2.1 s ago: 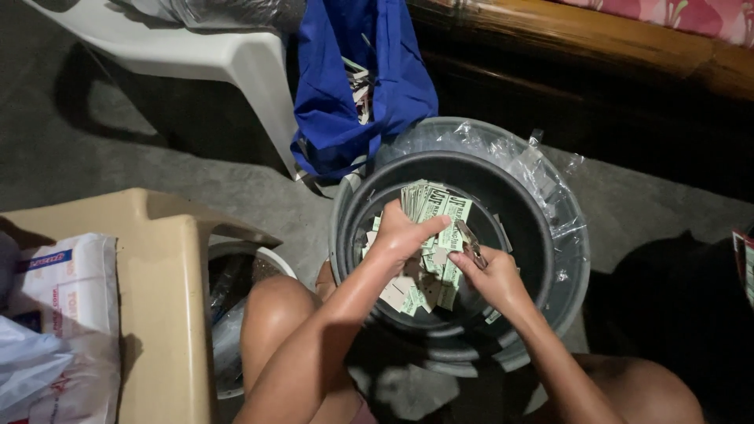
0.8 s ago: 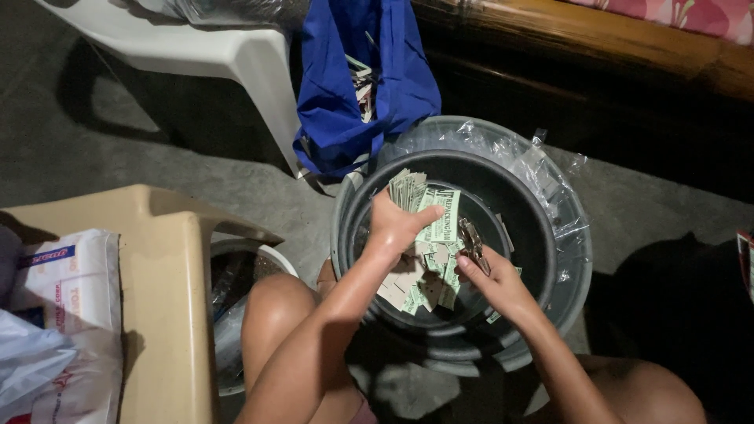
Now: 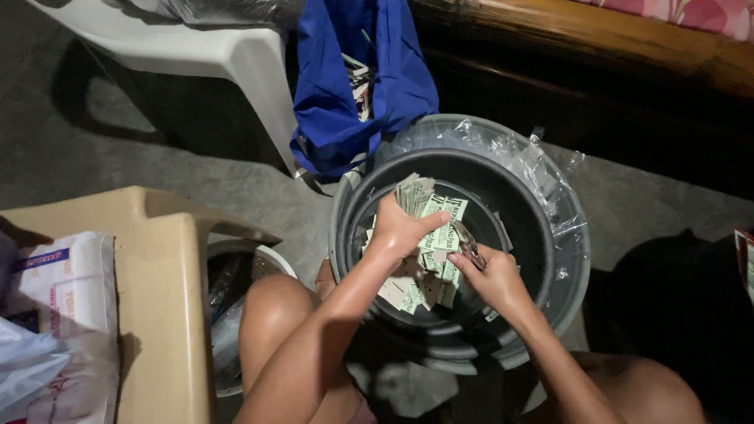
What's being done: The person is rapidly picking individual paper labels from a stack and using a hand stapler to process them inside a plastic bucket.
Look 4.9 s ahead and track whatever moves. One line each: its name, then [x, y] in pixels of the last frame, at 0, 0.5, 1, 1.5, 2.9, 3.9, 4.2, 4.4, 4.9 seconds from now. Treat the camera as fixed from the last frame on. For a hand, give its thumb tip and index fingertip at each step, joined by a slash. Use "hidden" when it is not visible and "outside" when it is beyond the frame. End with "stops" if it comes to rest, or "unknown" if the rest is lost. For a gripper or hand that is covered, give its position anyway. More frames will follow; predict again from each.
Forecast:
left hand: [441, 224]/[412, 193] [432, 211]/[416, 195] [450, 220]/[432, 198] [436, 208]/[423, 200] [439, 219]/[414, 197] [445, 219]/[425, 198] [450, 218]/[428, 199] [447, 216]/[426, 197] [443, 208]/[410, 203]

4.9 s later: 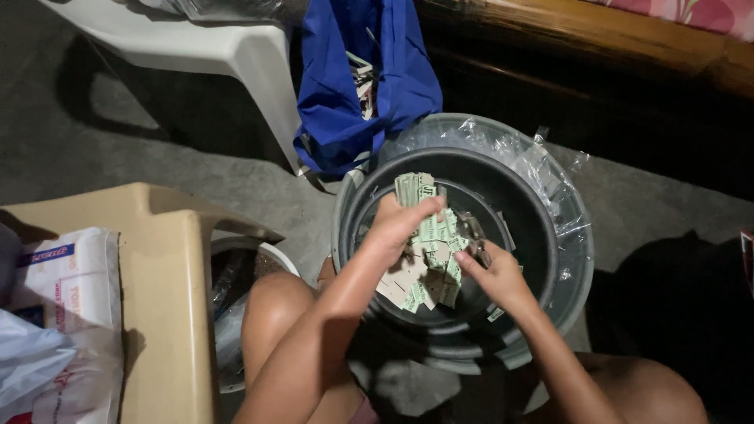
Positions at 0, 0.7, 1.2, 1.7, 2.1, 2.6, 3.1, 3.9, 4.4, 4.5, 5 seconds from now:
left hand: [445, 208]/[412, 203] [446, 218]/[427, 210] [449, 226]/[436, 212] [446, 219]/[429, 206] [446, 217]/[429, 207] [442, 218]/[419, 195] [435, 209]/[409, 200] [443, 201]/[396, 196] [441, 213]/[419, 201] [444, 214]/[418, 198] [451, 219]/[430, 202]

